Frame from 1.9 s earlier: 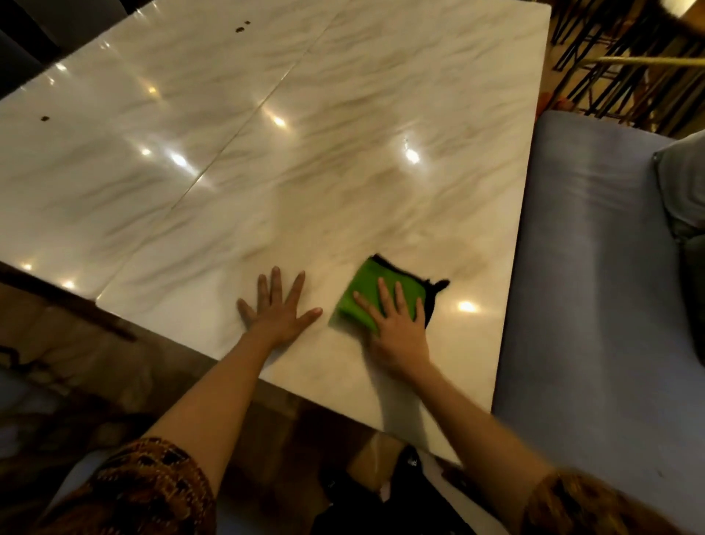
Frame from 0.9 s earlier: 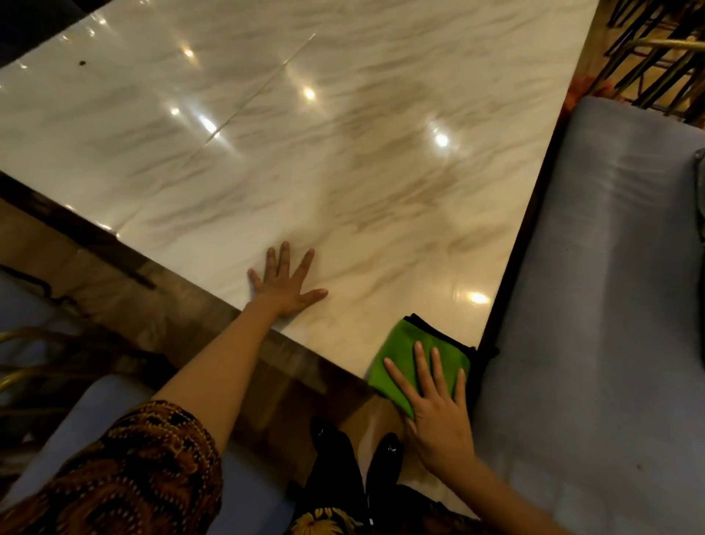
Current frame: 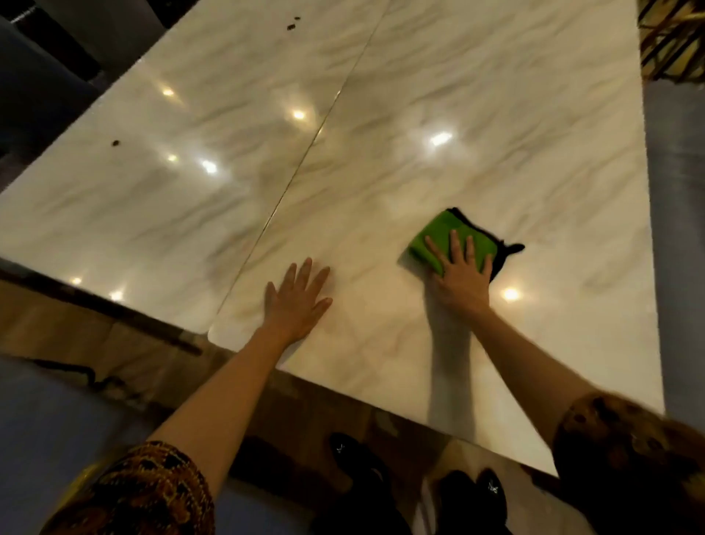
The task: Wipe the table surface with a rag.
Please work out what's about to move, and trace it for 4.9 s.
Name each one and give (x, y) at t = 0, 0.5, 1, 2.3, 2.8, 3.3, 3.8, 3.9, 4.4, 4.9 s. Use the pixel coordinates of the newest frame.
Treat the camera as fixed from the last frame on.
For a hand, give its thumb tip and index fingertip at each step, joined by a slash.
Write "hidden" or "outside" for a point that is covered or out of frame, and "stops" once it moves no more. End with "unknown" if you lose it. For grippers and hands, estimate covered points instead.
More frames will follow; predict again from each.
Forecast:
green rag with black trim: (458, 246) (421, 298) (408, 153) (342, 138) (392, 90) (345, 116) (389, 148) (398, 119) (400, 56) (354, 134)
left hand: (328, 294)/(323, 264) (342, 229)/(331, 203) (323, 209)/(316, 185) (318, 208)/(312, 185) (318, 209)/(312, 186) (320, 208)/(314, 184) (334, 147)/(329, 130) (341, 143)/(336, 126) (342, 143)/(335, 125) (324, 176)/(310, 150)
right hand: (428, 278)/(429, 246) (389, 324)/(393, 287) (375, 168)/(384, 146) (321, 159)/(319, 142) (371, 103)/(372, 88) (328, 137)/(323, 118) (369, 164)/(368, 142) (377, 135)/(379, 115) (374, 69)/(379, 55) (336, 155)/(331, 131)

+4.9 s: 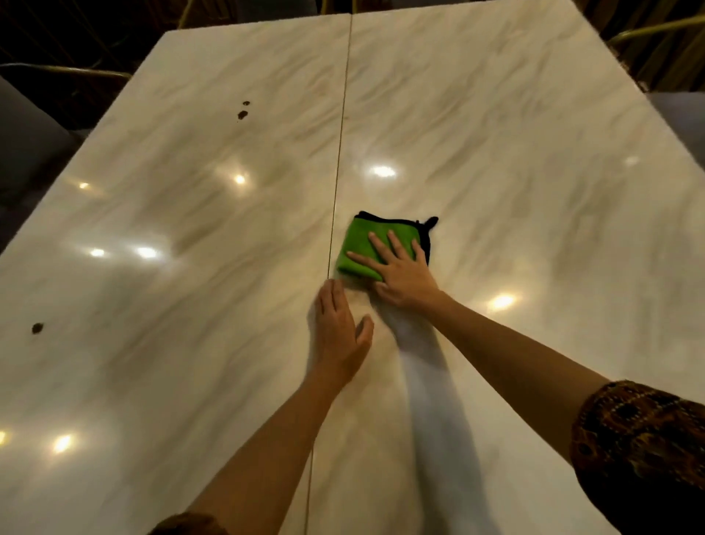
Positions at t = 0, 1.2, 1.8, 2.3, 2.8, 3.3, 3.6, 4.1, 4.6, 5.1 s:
green rag with black trim: (384, 247) outside outside outside outside (177, 385) outside (142, 390) (79, 526) (84, 476)
left hand: (368, 318)/(335, 284) outside/(284, 481) outside/(284, 499) outside/(283, 499) outside/(216, 505) (61, 498)/(74, 432) (62, 483)/(73, 430) (58, 485)/(70, 431) (19, 499)/(27, 446) (14, 496)/(24, 447)
right hand: (368, 279)/(353, 249) outside outside outside outside (143, 424)/(147, 384) outside (105, 434)/(113, 391) outside outside/(46, 501)

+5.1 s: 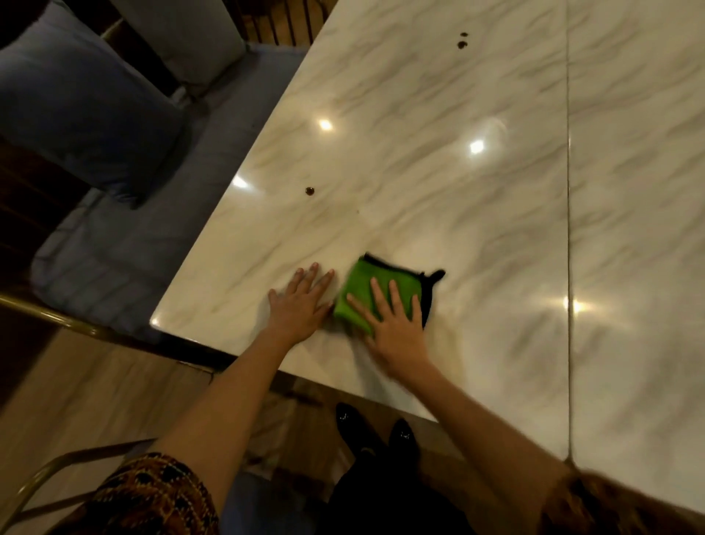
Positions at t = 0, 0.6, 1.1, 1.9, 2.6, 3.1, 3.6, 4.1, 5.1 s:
green rag with black trim: (384, 296) (320, 222) (245, 293) (188, 302) (249, 224) (223, 242) (283, 155) (319, 203) (395, 227)
left hand: (328, 298)/(330, 267) (247, 265)/(252, 237) (232, 237)/(243, 213) (211, 216)/(232, 196) (241, 191)/(261, 176) (266, 163)/(286, 149) (317, 120)/(336, 114) (360, 127)/(382, 118) (408, 163)/(436, 156)
right hand: (354, 342)/(350, 308) (296, 249)/(294, 225) (214, 323)/(215, 287) (149, 326)/(168, 289) (214, 235)/(235, 215) (190, 249)/(211, 224) (256, 157)/(274, 141) (300, 192)/(327, 186) (375, 210)/(402, 210)

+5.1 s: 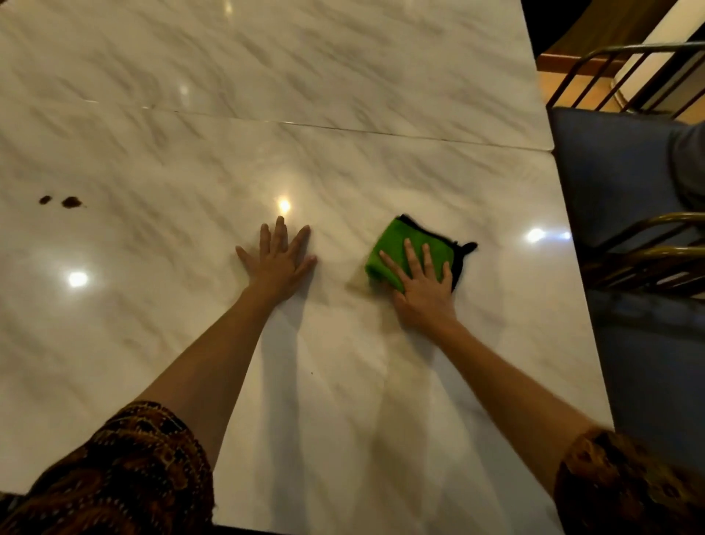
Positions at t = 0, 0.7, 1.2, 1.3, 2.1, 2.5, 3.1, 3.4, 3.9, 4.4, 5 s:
green rag with black trim: (415, 256) (407, 166) (384, 209) (391, 246) (297, 160) (405, 136) (302, 146) (368, 166) (364, 212) (217, 269) (275, 357)
left hand: (313, 254)/(303, 224) (315, 235)/(308, 207) (316, 233)/(309, 206) (316, 233)/(310, 206) (300, 232)/(272, 215) (300, 241)/(268, 234) (236, 247)/(244, 222) (211, 235)/(216, 206) (203, 235)/(193, 207) (173, 297)/(178, 270) (169, 304)/(172, 273)
right hand: (386, 285)/(384, 254) (383, 183)/(380, 160) (362, 239)/(354, 212) (379, 280)/(368, 247) (279, 192)/(271, 171) (373, 148)/(380, 129) (292, 168)/(291, 144) (335, 167)/(353, 152) (341, 232)/(352, 209) (168, 286)/(191, 266) (226, 353)/(265, 335)

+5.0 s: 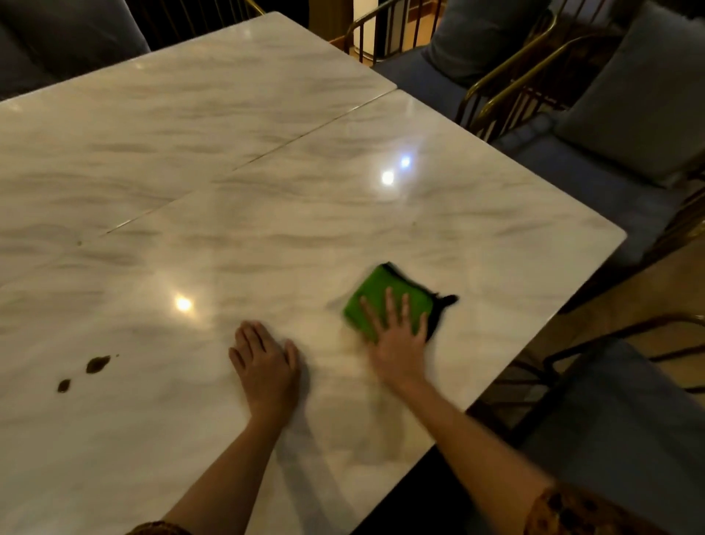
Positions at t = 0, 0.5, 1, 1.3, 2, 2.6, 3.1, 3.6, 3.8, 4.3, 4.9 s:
green rag with black trim: (393, 306) (472, 259) (325, 443) (327, 347) (273, 331) (139, 381) (216, 281) (192, 273) (214, 235) (82, 282) (187, 219)
left hand: (287, 346)/(256, 336) (301, 363)/(280, 336) (256, 404)/(245, 371) (188, 426)/(169, 389) (146, 427)/(127, 395) (52, 428)/(10, 416) (50, 428)/(6, 417) (15, 388)/(13, 387) (21, 379)/(12, 366) (19, 372)/(4, 362) (25, 371)/(5, 361)
right hand: (363, 332)/(368, 306) (455, 283)/(451, 257) (289, 502)/(294, 449) (310, 363)/(317, 333) (239, 360)/(239, 325) (102, 423)/(91, 384) (168, 293)/(180, 264) (159, 286)/(162, 258) (179, 241)/(188, 216) (39, 311)/(40, 283) (138, 223)/(152, 202)

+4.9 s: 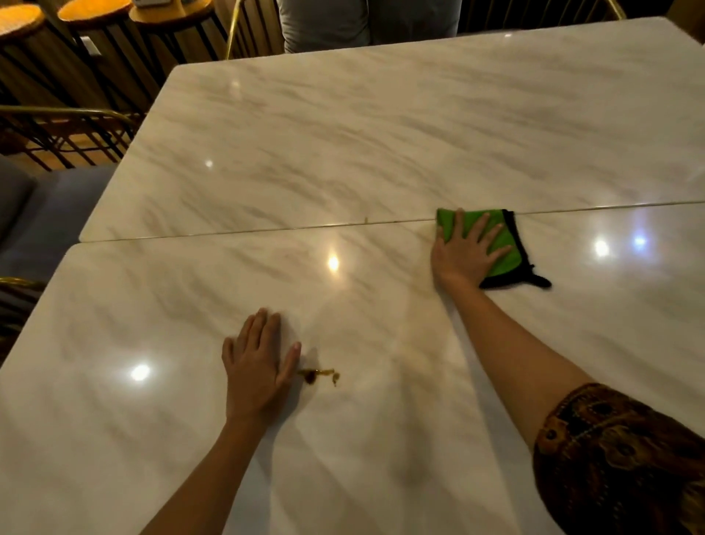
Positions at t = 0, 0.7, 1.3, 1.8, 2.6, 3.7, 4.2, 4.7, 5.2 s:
green rag with black trim: (483, 248) (383, 271) (219, 402) (425, 518) outside outside outside (274, 486) (186, 434)
left hand: (293, 342)/(276, 313) (292, 350)/(272, 316) (139, 485)/(148, 430) (130, 499)/(137, 438) outside/(107, 531) outside/(116, 530) outside/(55, 495) (59, 483)/(93, 423) (119, 422)/(127, 373)
right hand: (432, 229)/(453, 210) (341, 279)/(349, 253) (162, 429)/(186, 390) (359, 474)/(394, 445) outside outside (240, 525)/(289, 477) (218, 486)/(250, 438) (127, 460)/(161, 413)

